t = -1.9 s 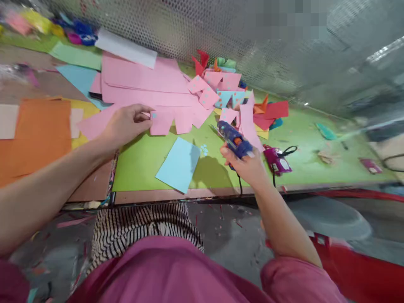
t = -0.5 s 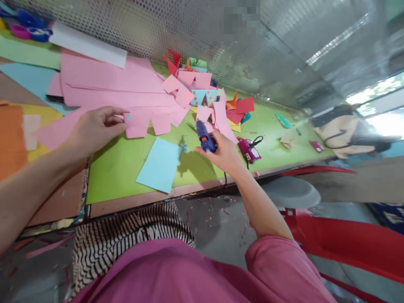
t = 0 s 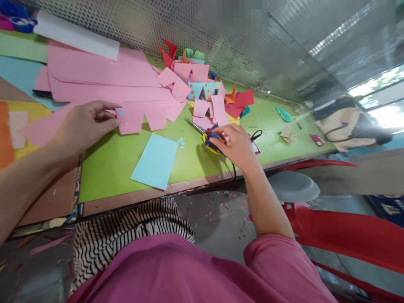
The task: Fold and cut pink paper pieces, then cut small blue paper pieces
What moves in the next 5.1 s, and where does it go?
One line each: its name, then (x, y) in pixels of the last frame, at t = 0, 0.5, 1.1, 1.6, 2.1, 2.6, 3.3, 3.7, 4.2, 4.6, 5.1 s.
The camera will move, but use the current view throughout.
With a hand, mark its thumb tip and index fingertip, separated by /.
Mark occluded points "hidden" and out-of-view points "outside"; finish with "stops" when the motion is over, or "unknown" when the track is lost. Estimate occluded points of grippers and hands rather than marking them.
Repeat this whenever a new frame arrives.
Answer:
notched pink paper cutout: (142, 115) (142, 116) (143, 117) (131, 119) (137, 117) (139, 116) (139, 116) (139, 116) (139, 116) (144, 118) (145, 116)
tiny blue paper piece: hidden (182, 138) (158, 125) (143, 123) (127, 122) hidden hidden hidden hidden (130, 125) (129, 125)
left hand: (121, 120)/(122, 109) (121, 120)/(121, 108) (121, 121)/(123, 108) (120, 120)/(125, 109) (120, 120)/(124, 108) (119, 120)/(123, 108) (120, 121)/(123, 107) (120, 121)/(124, 108) (122, 119)/(124, 109) (123, 121)/(125, 110) (127, 131)/(118, 132)
right hand: (210, 138)/(209, 134) (182, 140)/(183, 139) (158, 124)/(162, 125) (128, 120)/(130, 123) (135, 131)/(131, 126) (132, 137)/(129, 124) (139, 132)/(129, 123) (134, 137)/(127, 124) (139, 135)/(126, 124) (193, 127)/(195, 130) (209, 146)/(216, 140)

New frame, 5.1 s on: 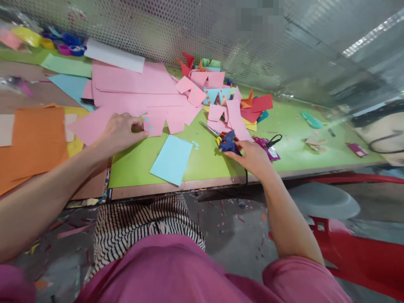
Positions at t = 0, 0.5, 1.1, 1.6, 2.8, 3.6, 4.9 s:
blue hot glue gun: (229, 142) (194, 133) (173, 131) (171, 132) (171, 133) (169, 134) (195, 137)
left hand: (148, 132)/(140, 133) (146, 125)/(143, 123) stops
right hand: (223, 150)/(230, 145) (185, 139)/(183, 146) (166, 137)/(169, 147) (164, 138)/(172, 152) (163, 139)/(173, 152) (161, 142)/(172, 153) (185, 145)/(193, 149)

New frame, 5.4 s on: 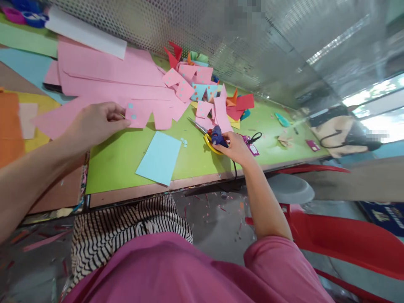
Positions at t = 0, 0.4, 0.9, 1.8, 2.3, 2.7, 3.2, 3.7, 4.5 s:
notched pink paper cutout: (149, 112) (149, 112) (149, 113) (145, 110) (138, 112) (139, 111) (149, 111) stops
tiny blue paper piece: hidden (186, 143) (182, 138) (143, 124) (140, 123) hidden hidden hidden (140, 121)
right hand: (214, 145)/(218, 139) (191, 144)/(189, 144) (183, 138)/(183, 139) (145, 129)/(145, 123) (141, 124)/(139, 120) (146, 121)/(140, 117) (150, 135)/(137, 128) (146, 136)/(137, 126) (168, 122)/(164, 123)

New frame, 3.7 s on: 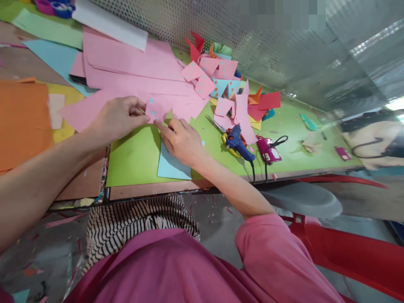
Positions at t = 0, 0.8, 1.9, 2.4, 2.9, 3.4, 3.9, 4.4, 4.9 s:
blue hot glue gun: (235, 140) (235, 140) (272, 124) (239, 124) (210, 124) (209, 125) (207, 125) (207, 127) (212, 126)
notched pink paper cutout: (168, 106) (168, 108) (171, 113) (169, 115) (168, 116) (170, 118) stops
left hand: (150, 117)/(146, 111) (146, 116)/(144, 112) (174, 103)/(166, 103) (167, 108)/(167, 109) (169, 108)/(168, 110) (173, 110)/(170, 112) stops
right hand: (163, 133)/(154, 122) (188, 120)/(182, 121) (248, 129)/(233, 125) unknown

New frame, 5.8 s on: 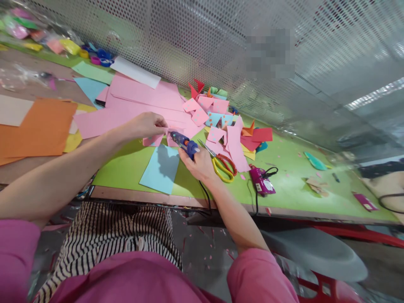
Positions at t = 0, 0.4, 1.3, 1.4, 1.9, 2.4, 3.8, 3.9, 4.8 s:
blue hot glue gun: (185, 143) (187, 143) (222, 160) (214, 156) stops
tiny blue paper piece: hidden hidden hidden hidden (189, 161) (189, 161) (176, 136) (176, 136) (171, 133)
right hand: (178, 148)/(183, 155) (178, 147)/(183, 154) (217, 169)/(223, 160) (217, 167)/(220, 158) (192, 162)/(191, 163) (191, 163)/(190, 163) (177, 136)/(176, 138) (173, 134)/(172, 136) (174, 139)/(171, 136)

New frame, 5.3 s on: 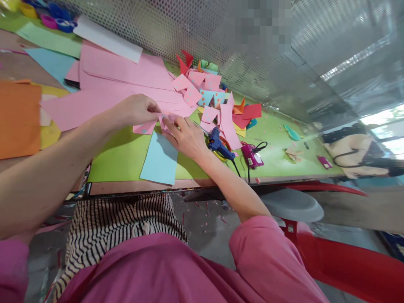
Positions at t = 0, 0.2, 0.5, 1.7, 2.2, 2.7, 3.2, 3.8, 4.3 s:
blue hot glue gun: (217, 141) (217, 141) (217, 141) (219, 141) (234, 132) (229, 129) (225, 136) (219, 139) (208, 151)
notched pink paper cutout: (158, 122) (157, 122) (157, 122) (158, 122) (157, 123) (162, 133) (162, 133) (160, 134) hidden
left hand: (159, 117)/(159, 117) (159, 117)/(159, 117) (160, 117)/(159, 118) (161, 117)/(155, 120) (157, 106)/(155, 120) (162, 101)/(156, 105) (160, 96)/(153, 108) (154, 124)/(150, 113) unknown
right hand: (163, 132)/(162, 119) (166, 132)/(162, 120) (169, 131)/(161, 118) (210, 149)/(215, 138) (224, 136)/(221, 134) (220, 134)/(204, 135) (218, 141)/(202, 139) (213, 144)/(197, 143) (203, 160)/(193, 154)

